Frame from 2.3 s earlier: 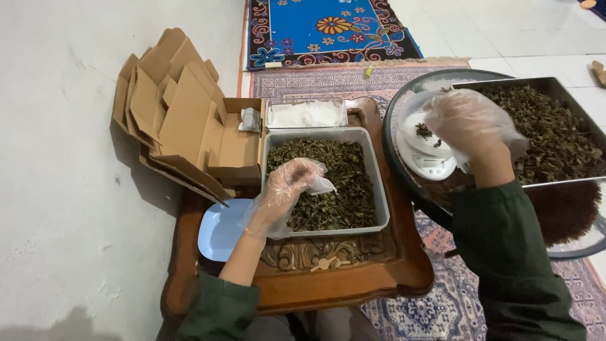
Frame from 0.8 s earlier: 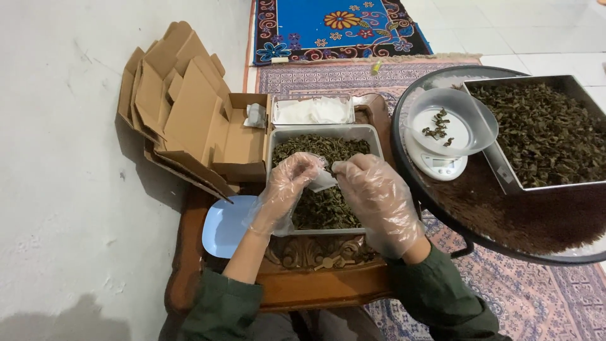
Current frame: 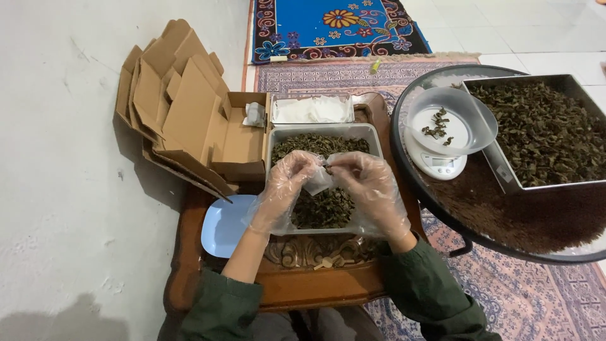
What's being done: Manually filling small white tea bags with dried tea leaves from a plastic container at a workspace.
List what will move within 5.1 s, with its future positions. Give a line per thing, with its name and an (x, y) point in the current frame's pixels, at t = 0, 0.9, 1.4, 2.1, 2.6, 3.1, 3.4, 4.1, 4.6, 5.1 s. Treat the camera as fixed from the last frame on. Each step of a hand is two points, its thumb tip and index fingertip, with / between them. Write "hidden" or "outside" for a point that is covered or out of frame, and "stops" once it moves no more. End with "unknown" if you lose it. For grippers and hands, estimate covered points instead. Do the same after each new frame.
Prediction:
left hand: (318, 168)/(316, 167) (315, 167)/(313, 169) (310, 162)/(310, 165) (322, 176)/(317, 172) (335, 191)/(330, 153) (331, 189)/(324, 171) (322, 191)/(321, 176) (322, 189)/(318, 180) (328, 187)/(316, 181) (323, 185)/(316, 171)
right hand: (329, 171)/(327, 167) (326, 176)/(325, 172) (319, 183)/(317, 175) (327, 185)/(327, 183) (332, 183)/(323, 181) (329, 186)/(330, 186) (434, 103)/(430, 105) (451, 120)/(440, 121) (396, 120)/(388, 113) (323, 176)/(319, 171)

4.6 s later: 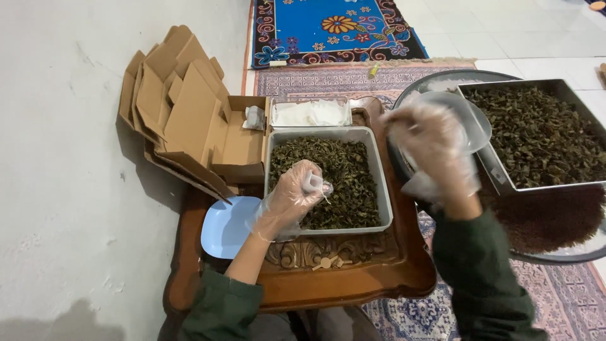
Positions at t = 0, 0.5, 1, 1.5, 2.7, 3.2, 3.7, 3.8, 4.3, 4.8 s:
left hand: (329, 189)/(317, 184) (323, 187)/(316, 173) (323, 191)/(323, 174) (324, 183)/(315, 179) (318, 170)/(317, 167) (320, 172)/(317, 167) (322, 173)/(318, 170) (323, 175)/(320, 172) (316, 173)/(315, 170) (314, 176)/(314, 173)
right hand: (395, 123)/(387, 116) (323, 178)/(319, 173) (315, 180)/(309, 171) (316, 182)/(312, 172) (324, 178)/(328, 170) (325, 183)/(321, 180) (333, 179)/(326, 182) (334, 189)/(326, 187) (416, 129)/(417, 119) (431, 140)/(412, 127)

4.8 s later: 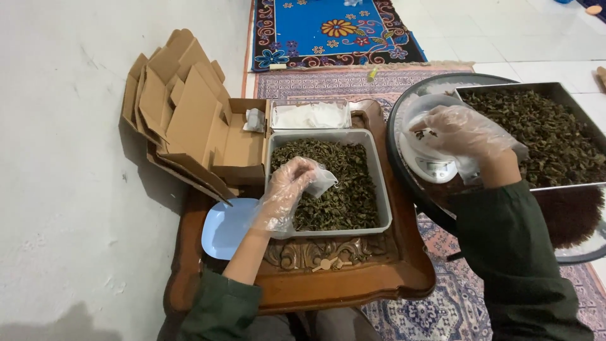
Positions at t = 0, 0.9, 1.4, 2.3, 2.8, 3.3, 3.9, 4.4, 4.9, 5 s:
right hand: (432, 140)/(413, 128) (434, 107)/(433, 102) (339, 167)/(336, 162) (335, 174)/(328, 164) (332, 174)/(324, 164) (328, 175)/(322, 168) (327, 177)/(326, 162) (328, 178)/(326, 178) (335, 192)/(336, 189) (337, 190)/(334, 188)

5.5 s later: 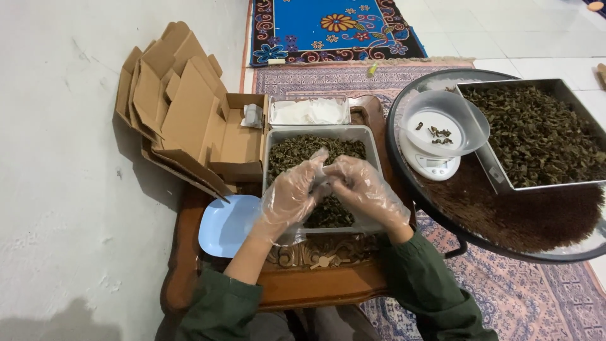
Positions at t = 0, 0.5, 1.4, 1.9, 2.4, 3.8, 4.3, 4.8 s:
small portion of dried tea leaves: (439, 135) (440, 134) (440, 132) (436, 130) (441, 111) (324, 169) (322, 169) (317, 170)
left hand: (327, 185)/(331, 158) (318, 183)/(322, 155) (317, 184)/(322, 157) (316, 184)/(321, 161) (326, 185)/(319, 176) stops
right hand: (334, 182)/(321, 182) (435, 120)/(421, 116) (443, 146)/(432, 132) (443, 136)/(432, 136) (440, 118)/(436, 115) (327, 175)/(315, 166) (327, 172)/(319, 167) (320, 171)/(315, 165)

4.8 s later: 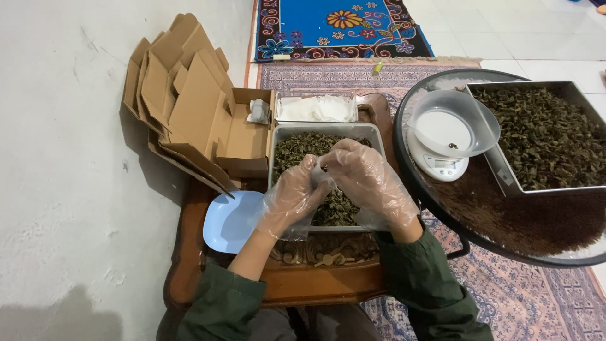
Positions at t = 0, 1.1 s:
left hand: (329, 188)/(325, 176) (326, 166)/(319, 162)

